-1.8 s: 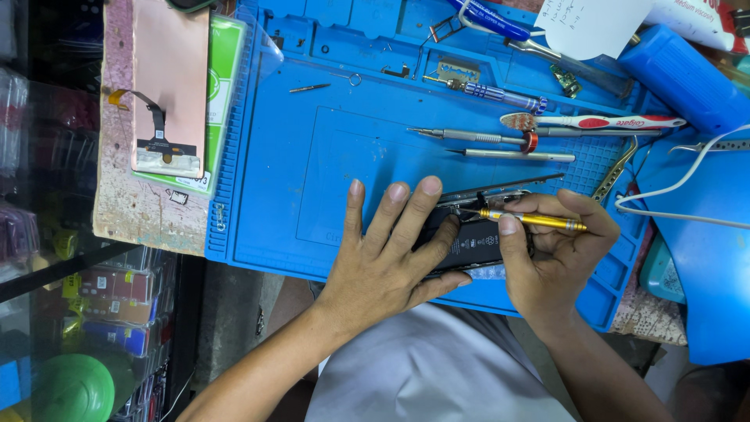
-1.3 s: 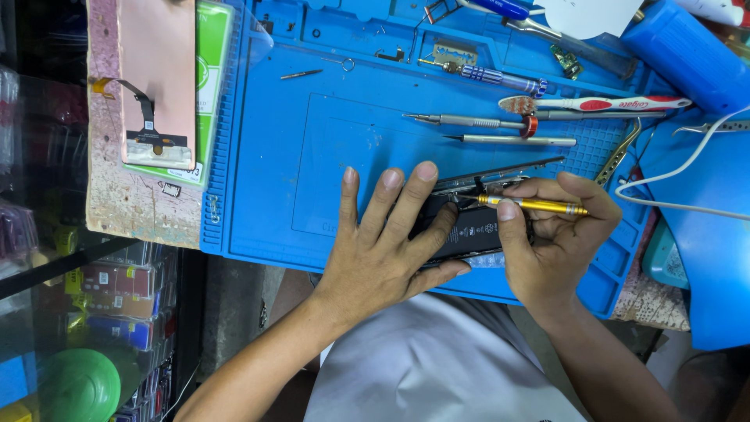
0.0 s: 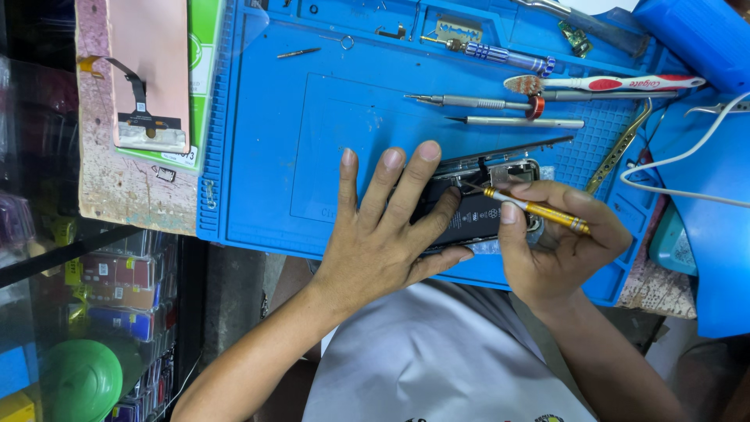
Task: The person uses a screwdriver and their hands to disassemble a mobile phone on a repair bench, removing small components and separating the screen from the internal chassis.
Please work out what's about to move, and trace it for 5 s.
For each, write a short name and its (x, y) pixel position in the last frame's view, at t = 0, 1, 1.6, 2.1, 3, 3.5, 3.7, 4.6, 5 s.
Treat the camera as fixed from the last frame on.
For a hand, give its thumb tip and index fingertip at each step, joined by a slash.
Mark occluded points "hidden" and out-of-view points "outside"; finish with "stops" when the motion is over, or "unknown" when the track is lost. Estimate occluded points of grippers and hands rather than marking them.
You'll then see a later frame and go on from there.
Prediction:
gold precision screwdriver: (533, 209) (540, 197) (531, 200) (526, 200) (531, 204) (531, 195) (533, 194) (535, 204) (544, 220)
right hand: (508, 205)/(571, 194) (514, 193)/(578, 194) (502, 197)/(563, 204) (496, 198)/(555, 205) (501, 199)/(562, 206) (503, 194)/(563, 194) (504, 193)/(561, 197) (506, 200)/(570, 200) (519, 221)/(580, 217)

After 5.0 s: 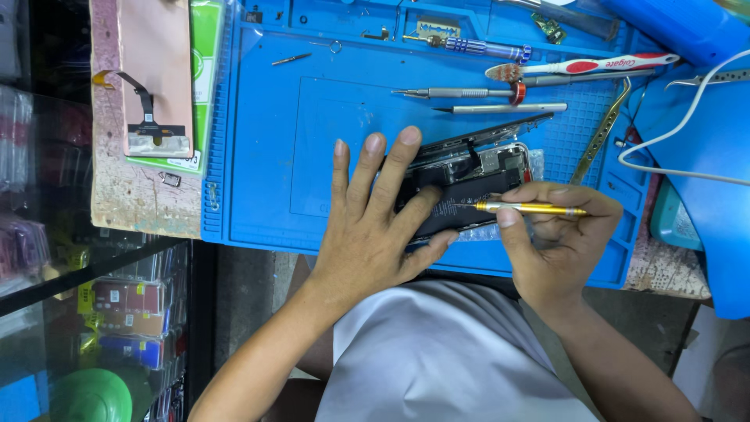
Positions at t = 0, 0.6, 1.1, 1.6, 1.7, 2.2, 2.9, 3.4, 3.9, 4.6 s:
gold precision screwdriver: (527, 207) (517, 204) (517, 205) (513, 206) (513, 206) (513, 206) (519, 208) (541, 195) (509, 175) (507, 170)
left hand: (455, 235)/(432, 195) (438, 216)/(427, 205) (433, 213)/(426, 206) (434, 212)/(424, 207) (434, 212)/(424, 207) (434, 211)/(424, 207) (443, 224)/(430, 199) (458, 231)/(438, 186) (464, 240)/(440, 187) (459, 242)/(438, 188)
right hand: (505, 212)/(559, 201) (498, 210)/(551, 193) (498, 211)/(551, 191) (489, 209)/(537, 189) (488, 209)/(537, 190) (490, 211)/(544, 192) (498, 211)/(556, 195) (510, 191)/(581, 148) (483, 175)/(533, 141) (480, 166)/(522, 133)

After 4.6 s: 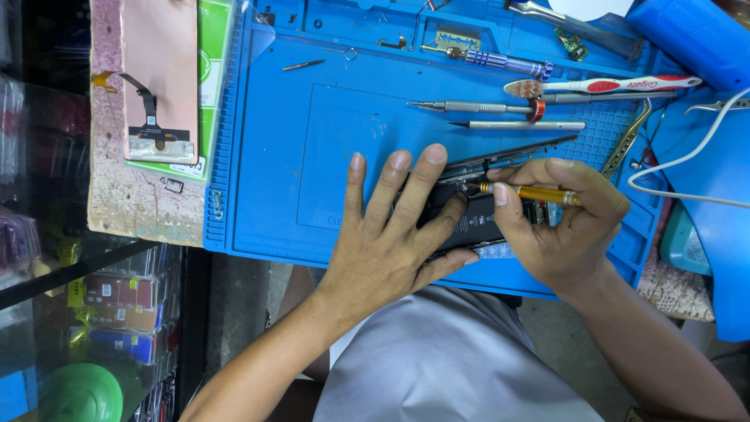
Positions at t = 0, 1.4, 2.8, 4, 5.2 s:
gold precision screwdriver: (529, 193) (525, 194) (491, 174) (498, 180) (484, 185)
right hand: (499, 186)/(549, 159) (495, 187)/(549, 162) (481, 201)/(493, 176) (495, 203)/(501, 180) (489, 205)/(496, 185)

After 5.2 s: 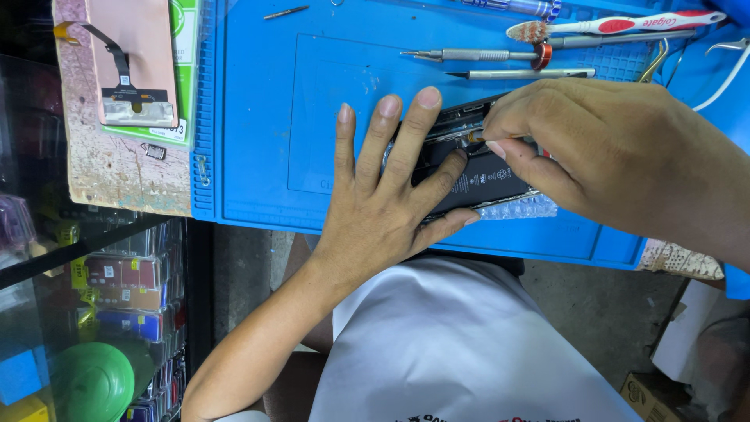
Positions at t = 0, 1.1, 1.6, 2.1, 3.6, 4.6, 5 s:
gold precision screwdriver: (495, 135) (505, 136) (590, 145) (558, 130) (581, 185) (543, 181) (540, 182)
left hand: (475, 217)/(454, 163) (475, 216)/(453, 160) (482, 215)/(454, 168) (456, 181)/(435, 172) (462, 180)/(445, 173) (452, 177)/(443, 167) (449, 176)/(443, 165)
right hand: (500, 158)/(508, 135) (495, 155)/(510, 140) (573, 139)/(607, 131) (565, 134)/(568, 131) (556, 190)/(612, 181) (520, 191)/(576, 174) (516, 192)/(574, 174)

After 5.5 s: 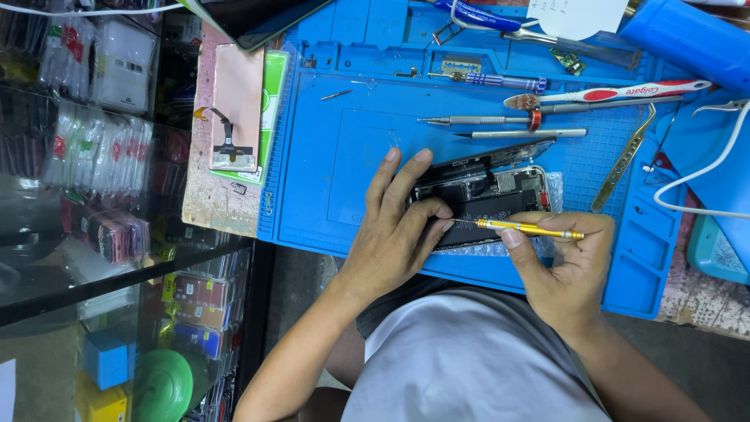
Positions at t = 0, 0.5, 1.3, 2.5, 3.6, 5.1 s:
gold precision screwdriver: (527, 229) (525, 228) hidden (532, 225) (530, 228) (500, 178)
left hand: (449, 224)/(442, 212) (449, 224)/(441, 212) (449, 223)/(441, 212) (451, 229)/(441, 216) (448, 229)/(442, 219) (464, 251)/(451, 203)

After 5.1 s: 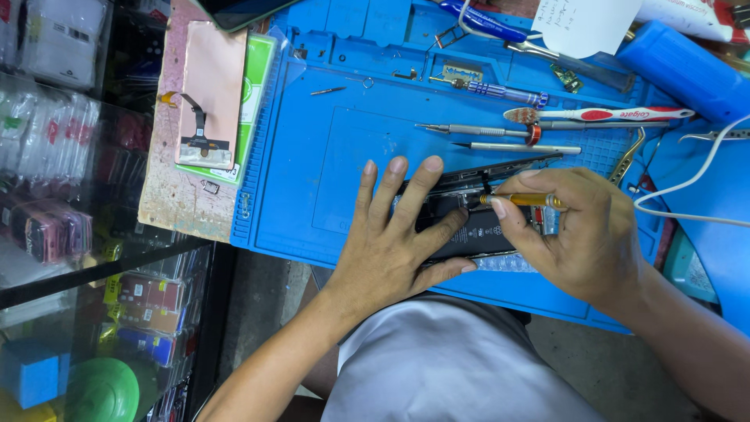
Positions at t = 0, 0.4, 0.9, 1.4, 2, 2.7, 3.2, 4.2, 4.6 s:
gold precision screwdriver: (523, 199) (520, 190) (512, 187) (515, 184) (510, 186) (500, 192) (476, 198) (460, 205) (460, 201)
right hand: (498, 205)/(532, 174) (496, 194)/(528, 153) (488, 188)/(517, 143) (486, 190)/(514, 147) (483, 192)/(511, 150) (476, 202)/(497, 163) (481, 211)/(509, 203) (466, 214)/(484, 201) (472, 214)/(476, 194)

